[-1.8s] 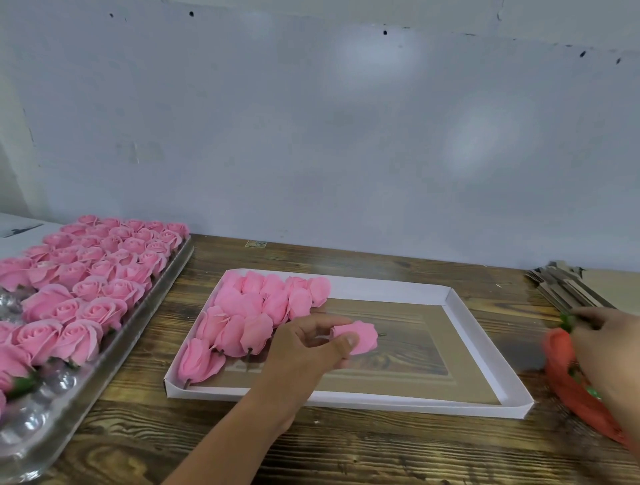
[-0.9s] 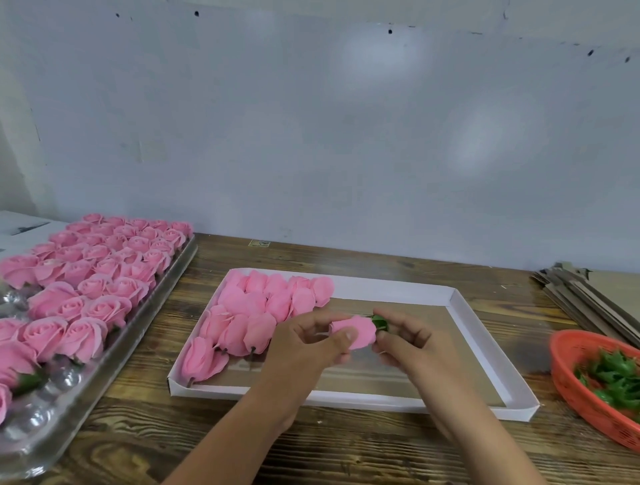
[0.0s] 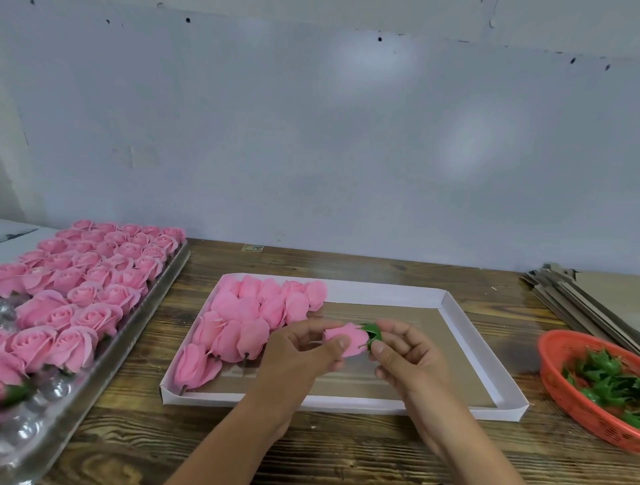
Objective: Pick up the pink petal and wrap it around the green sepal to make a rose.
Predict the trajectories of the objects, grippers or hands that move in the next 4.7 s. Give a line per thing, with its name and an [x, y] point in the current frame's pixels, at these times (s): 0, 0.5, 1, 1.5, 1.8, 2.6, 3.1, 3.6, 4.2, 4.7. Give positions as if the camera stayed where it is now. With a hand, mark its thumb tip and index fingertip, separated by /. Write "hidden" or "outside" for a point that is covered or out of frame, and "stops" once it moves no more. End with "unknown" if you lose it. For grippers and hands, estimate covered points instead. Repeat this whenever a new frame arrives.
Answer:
pink rose bud: [347, 340] [342, 339] [345, 348] [345, 352] [345, 353] [354, 342] [361, 341] [355, 335] [351, 332] [357, 339]
green sepal: [371, 333] [363, 337] [363, 345] [361, 351] [362, 353] [357, 365] [366, 362] [353, 361] [355, 356] [357, 362]
left hand: [351, 338]/[351, 321] [349, 336]/[351, 323] [354, 344]/[355, 327] [358, 349]/[358, 333] [357, 350]/[358, 334] [350, 352]/[335, 308] [362, 359]/[344, 316] [353, 351]/[345, 313] [352, 353]/[339, 311] [363, 355]/[351, 314]
right hand: [375, 349]/[371, 326] [372, 351]/[365, 333] [371, 348]/[360, 336] [370, 353]/[358, 345] [369, 355]/[358, 345] [357, 366]/[353, 339] [340, 367]/[352, 332] [362, 360]/[352, 335] [358, 364]/[356, 340] [361, 360]/[354, 326]

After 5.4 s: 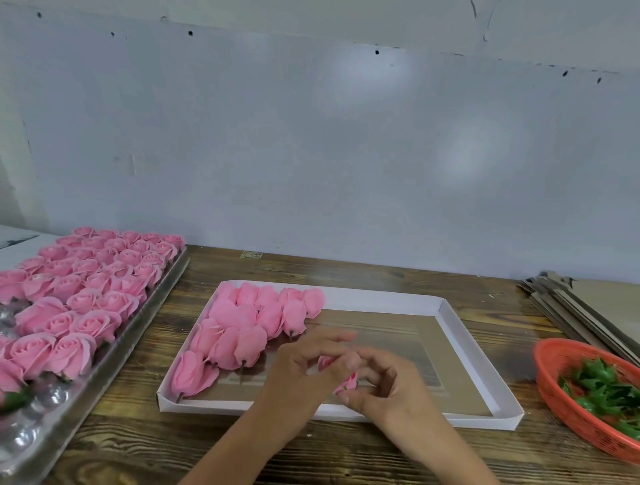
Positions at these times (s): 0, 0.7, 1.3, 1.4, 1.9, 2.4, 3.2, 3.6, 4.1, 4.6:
pink rose bud: [340, 372] [345, 376] [344, 373] [345, 370] [348, 367] [359, 355] [338, 372] [361, 344] [344, 336] [354, 338]
left hand: [364, 352]/[363, 354] [357, 341]/[365, 356] [369, 385]/[369, 364] [371, 383]/[371, 360] [340, 328]/[360, 335] [364, 349]/[376, 340] [359, 368]/[364, 361] [378, 383]/[362, 325] [354, 348]/[356, 327] [355, 352]/[357, 326]
right hand: [336, 394]/[332, 355] [335, 397]/[335, 337] [339, 398]/[347, 333] [340, 396]/[349, 330] [344, 388]/[349, 330] [350, 377]/[358, 323] [332, 387]/[346, 327] [353, 373]/[364, 325] [360, 362]/[349, 343] [364, 362]/[357, 350]

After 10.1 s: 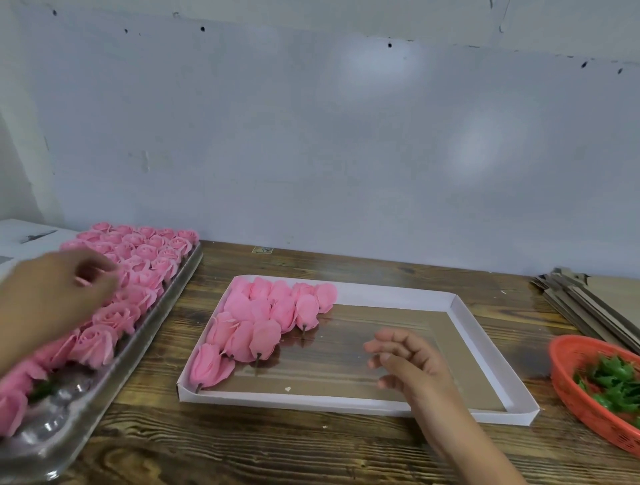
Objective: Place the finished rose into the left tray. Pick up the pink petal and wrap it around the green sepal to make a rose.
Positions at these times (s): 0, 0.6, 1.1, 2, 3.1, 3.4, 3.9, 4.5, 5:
pink rose bud: [264, 338] [299, 332] [331, 326] [369, 340] [352, 349] [364, 347] [359, 353] [360, 357] [359, 360]
left hand: [110, 273]/[118, 276] [287, 337]/[272, 315] [330, 338]/[313, 336] [378, 366]/[364, 340] [388, 330]/[398, 338] [403, 361]/[397, 342] [371, 365]/[367, 335] [363, 362]/[358, 347] [358, 370]/[355, 353]
right hand: [382, 358]/[373, 339] [381, 359]/[372, 341] [370, 361]/[369, 345] [378, 355]/[363, 341] [364, 364]/[345, 368] [374, 353]/[353, 373] [371, 352]/[360, 337] [368, 356]/[363, 342] [364, 364]/[361, 347]

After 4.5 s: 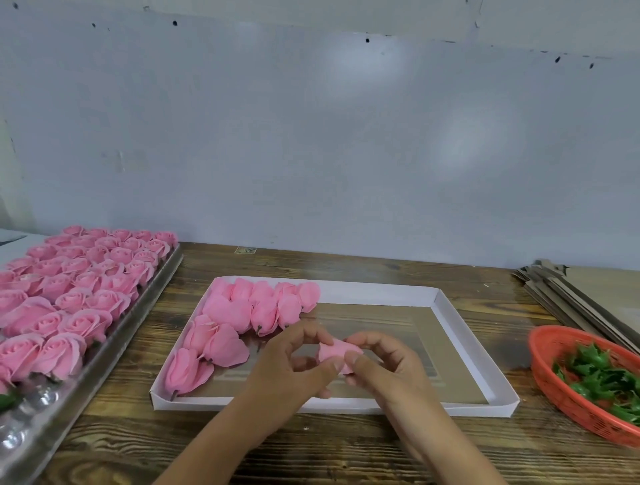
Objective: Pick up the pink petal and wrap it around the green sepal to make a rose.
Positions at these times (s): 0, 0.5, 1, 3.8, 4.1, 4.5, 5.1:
pink rose bud: [339, 356] [338, 360] [339, 360] hidden [335, 360] [330, 354] [327, 351]
green sepal: hidden hidden hidden hidden [391, 341] [359, 343] [354, 346]

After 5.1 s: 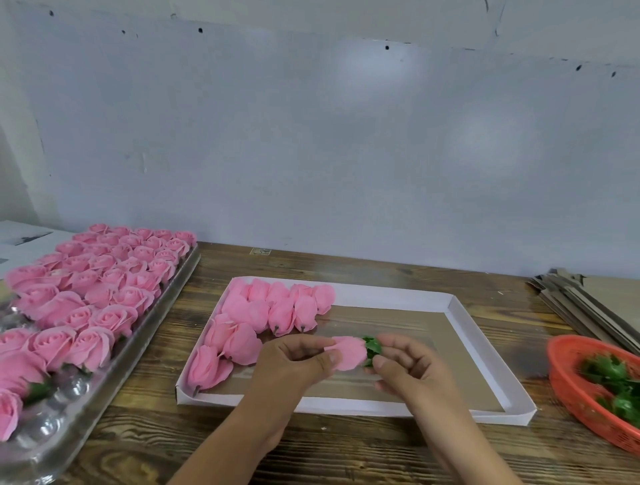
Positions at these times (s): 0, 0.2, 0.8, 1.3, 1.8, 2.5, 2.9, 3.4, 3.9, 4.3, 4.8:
pink rose bud: [347, 353] [348, 354] [346, 353] [345, 354] [348, 362] [350, 362] [354, 364] [361, 356] [350, 355] [355, 360] [347, 380]
green sepal: [372, 349] [372, 349] [371, 350] [367, 353] [364, 361] [369, 365] [347, 390] [360, 378] hidden hidden hidden
left hand: [344, 357]/[340, 338] [342, 357]/[340, 340] [342, 356]/[340, 340] [341, 359]/[340, 343] [346, 367]/[347, 350] [348, 372]/[347, 349] [361, 374]/[339, 324] [363, 382]/[343, 327] [360, 390]/[345, 325] [365, 394]/[357, 333] [359, 358]/[361, 363]
right hand: [374, 365]/[372, 343] [369, 368]/[373, 343] [373, 367]/[374, 346] [374, 364]/[368, 352] [372, 369]/[363, 361] [374, 369]/[370, 367] [344, 394]/[338, 359] [350, 393]/[351, 350] [348, 394]/[344, 348] [357, 388]/[347, 350] [344, 396]/[326, 371]

